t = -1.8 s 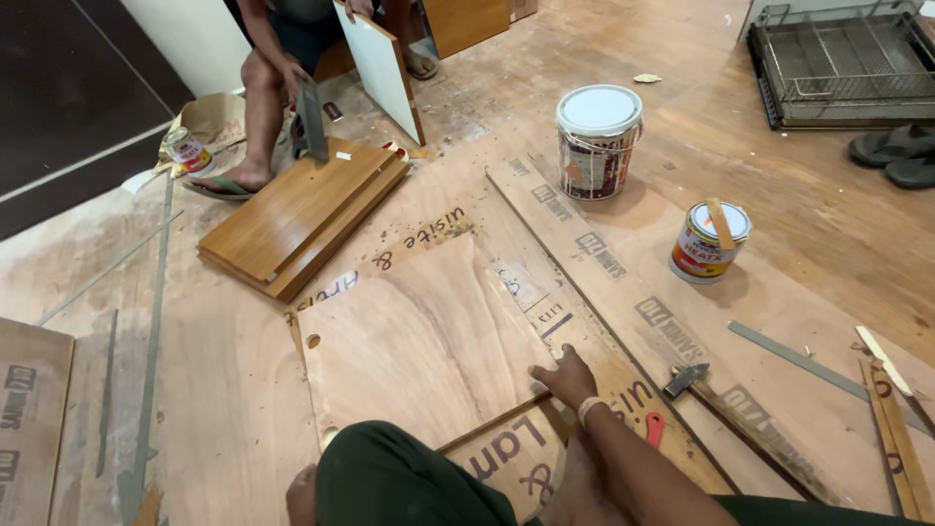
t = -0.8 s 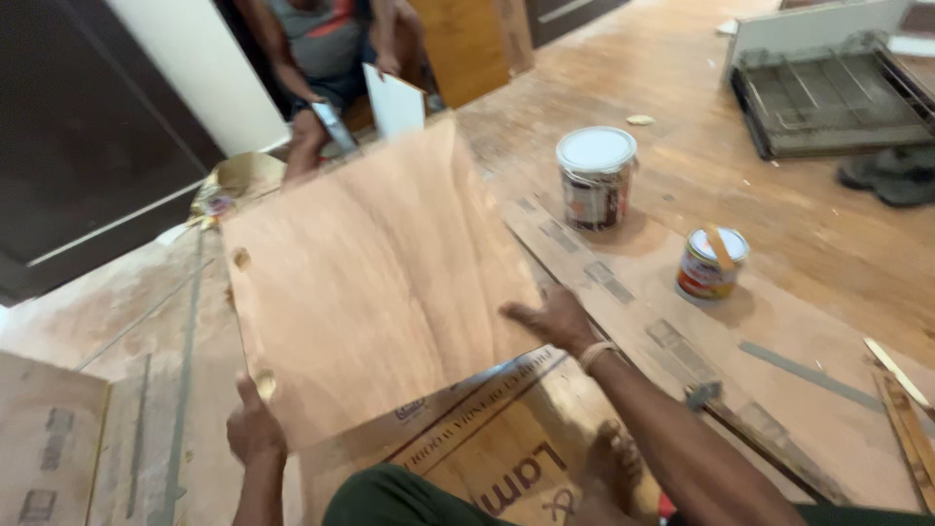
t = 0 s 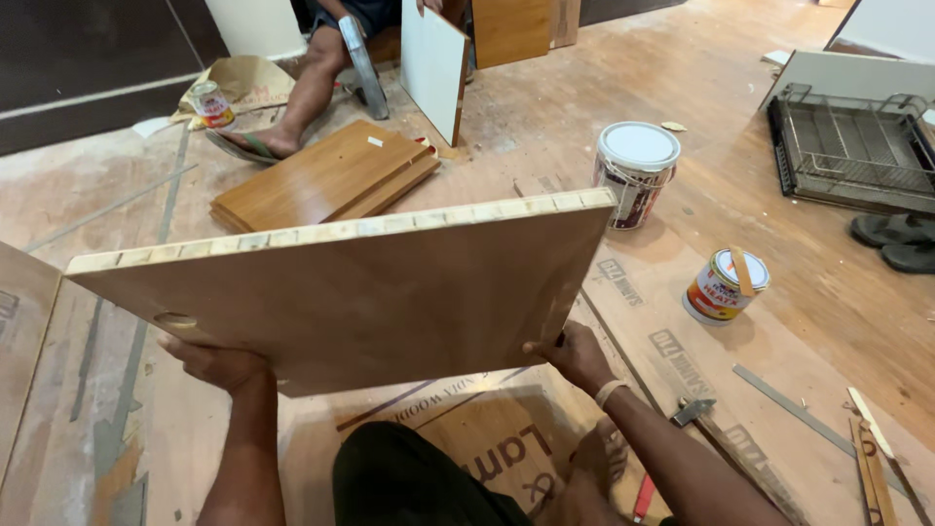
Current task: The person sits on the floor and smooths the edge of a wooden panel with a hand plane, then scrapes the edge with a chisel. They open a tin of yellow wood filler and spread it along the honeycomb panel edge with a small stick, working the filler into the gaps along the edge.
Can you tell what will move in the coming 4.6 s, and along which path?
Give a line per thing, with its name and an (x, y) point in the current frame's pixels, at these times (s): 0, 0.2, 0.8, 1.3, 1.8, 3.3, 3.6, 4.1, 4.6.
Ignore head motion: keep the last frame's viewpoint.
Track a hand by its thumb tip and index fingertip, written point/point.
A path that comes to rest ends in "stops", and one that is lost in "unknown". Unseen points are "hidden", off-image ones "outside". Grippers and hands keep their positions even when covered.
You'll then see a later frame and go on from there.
square plywood panel with hinge holes: (380, 300) (389, 319) (399, 331) (414, 316) (395, 325) (394, 317) (392, 316) (391, 321) (399, 320)
left hand: (146, 337)/(179, 301) (161, 339)/(179, 306) (195, 343)/(217, 316) (66, 273)/(144, 253) (610, 280)/(595, 224) (598, 256)/(602, 238) (598, 255)/(603, 238) (592, 259)/(599, 239) (596, 266)/(600, 244)
right hand: (528, 347)/(541, 344) (530, 359)/(539, 357) (536, 361)/(542, 352) (573, 262)/(578, 245) (606, 256)/(607, 225) (630, 237)/(625, 250) (631, 236)/(620, 248) (628, 247)/(612, 258) (621, 242)/(598, 253)

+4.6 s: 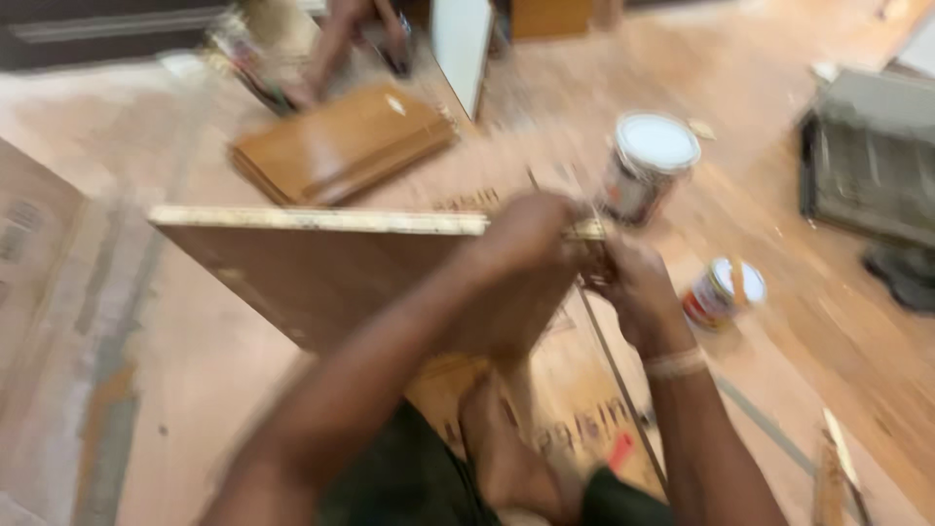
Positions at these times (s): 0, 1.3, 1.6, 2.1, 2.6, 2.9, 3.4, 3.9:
square plywood panel with hinge holes: (387, 278) (387, 279) (379, 276) (385, 279) (358, 256) (332, 223) (355, 238) (395, 265)
thin strip of masking tape: hidden (616, 309) (629, 298) (558, 326) (576, 336) (595, 339) hidden hidden
left hand: (583, 251)/(591, 230) (574, 246)/(564, 229) (575, 244)/(568, 226) (602, 255)/(569, 233) (550, 203)/(496, 182) (442, 106)/(388, 88) (476, 131)/(458, 109) (567, 213)/(546, 190)
right hand: (614, 232)/(590, 241) (660, 307)/(661, 329) (691, 294)/(686, 297) (567, 306)/(579, 323) (618, 340)/(639, 362) (659, 351)/(681, 374) (856, 408)/(876, 422) (789, 359)/(814, 329)

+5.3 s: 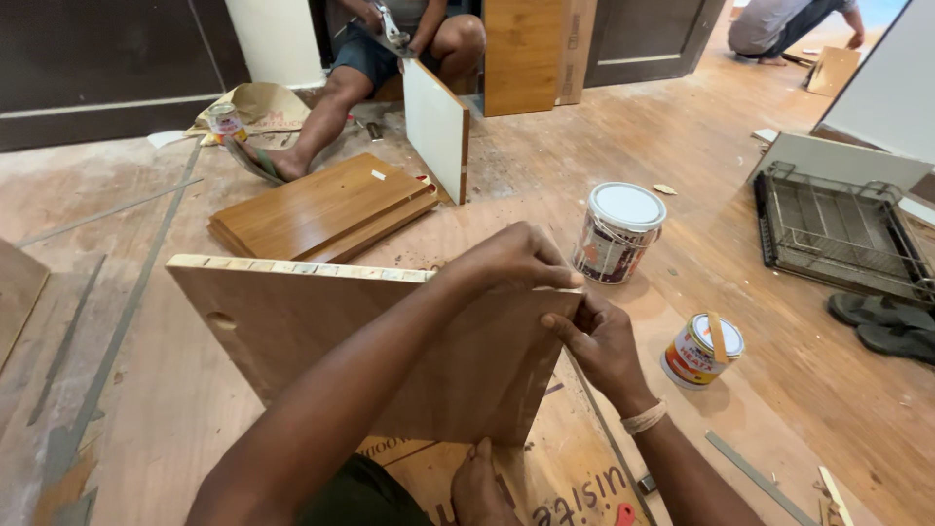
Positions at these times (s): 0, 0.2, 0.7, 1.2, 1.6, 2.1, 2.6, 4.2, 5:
square plywood panel with hinge holes: (380, 348) (382, 344) (372, 348) (413, 338) (431, 353) (426, 348) (380, 360) (410, 461) (383, 465)
left hand: (571, 288)/(563, 283) (587, 282)/(575, 273) (547, 308)/(540, 279) (535, 304)/(533, 284) (359, 297)/(350, 277) (187, 278)/(189, 260) (197, 373)/(190, 360) outside outside
right hand: (546, 321)/(547, 298) (549, 320)/(552, 307) (568, 300)/(573, 272) (577, 299)/(587, 287) (583, 299)/(591, 294) (591, 300)/(595, 294) (563, 332)/(565, 323) outside outside

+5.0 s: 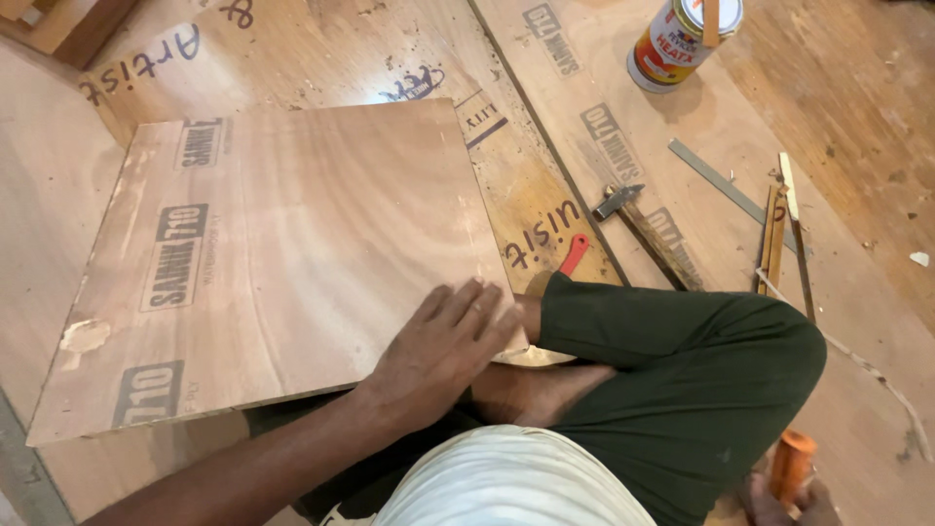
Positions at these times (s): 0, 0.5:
square plywood panel with hinge holes: (278, 263) (269, 200)
orange-handled chisel: (787, 479) (873, 397)
left hand: (475, 353)/(508, 305) (457, 265)/(485, 222)
right hand: (819, 458)/(799, 451) (892, 336)/outside

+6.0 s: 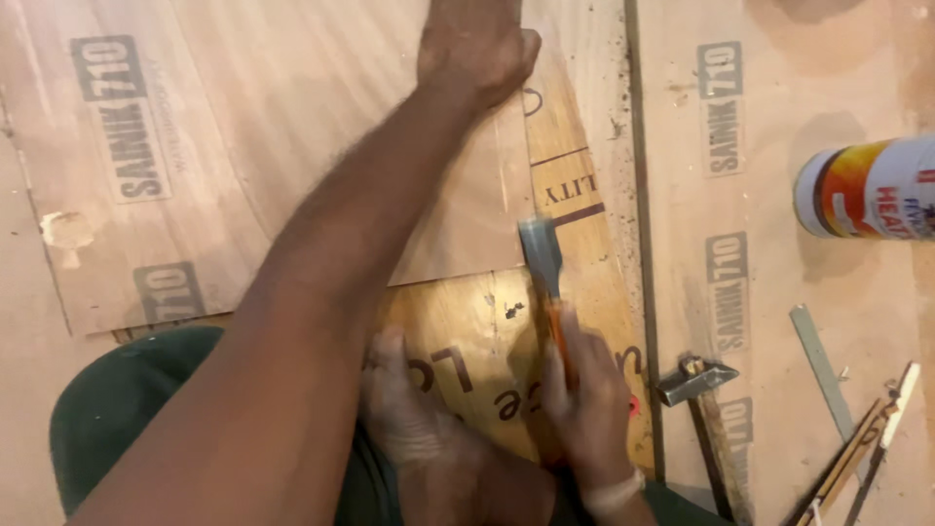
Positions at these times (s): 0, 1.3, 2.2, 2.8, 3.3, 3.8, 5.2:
square plywood panel with hinge holes: (270, 131) (236, 120) (247, 133) (258, 137) (260, 143) stops
orange-handled chisel: (552, 304) (652, 404) (576, 135) (565, 115) (558, 153) (579, 150) (599, 139)
left hand: (518, 39)/(501, 28) (666, 366)/(653, 335) (496, 192)/(491, 148) (466, 165)/(465, 125) stops
right hand: (558, 342)/(571, 299) (703, 385)/(710, 310) (609, 8)/(609, 31) (570, 38)/(594, 36) (566, 80)/(585, 68) (592, 81)/(608, 81) (593, 86)/(604, 97)

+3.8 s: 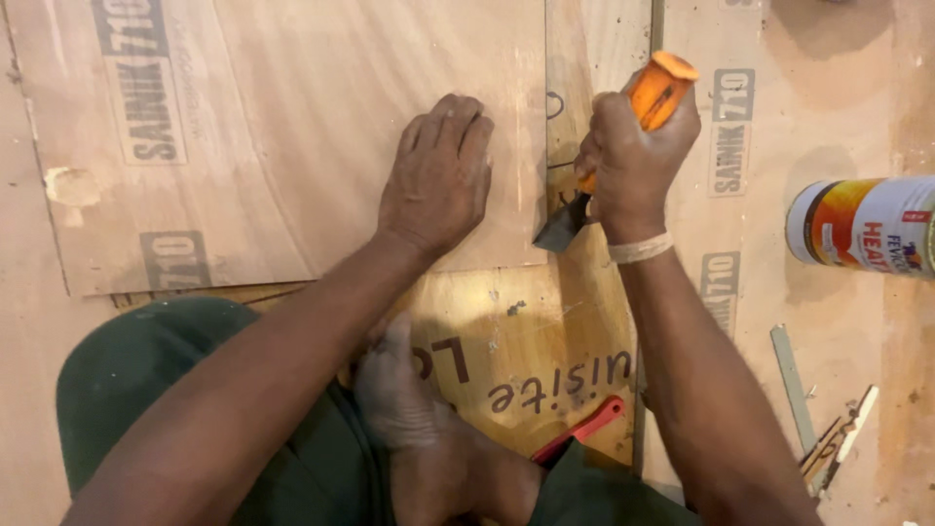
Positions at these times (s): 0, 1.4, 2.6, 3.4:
square plywood panel with hinge holes: (285, 114) (284, 120) (291, 37) (302, 42)
orange-handled chisel: (611, 158) (631, 147) (820, 368) (732, 424)
left hand: (485, 162)/(482, 120) (482, 166)/(481, 121) (529, 275)/(546, 200) (363, 176)/(337, 79)
right hand: (617, 90)/(632, 92) (617, 96)/(627, 107) (772, 356)/(824, 353) (509, 289)/(534, 245)

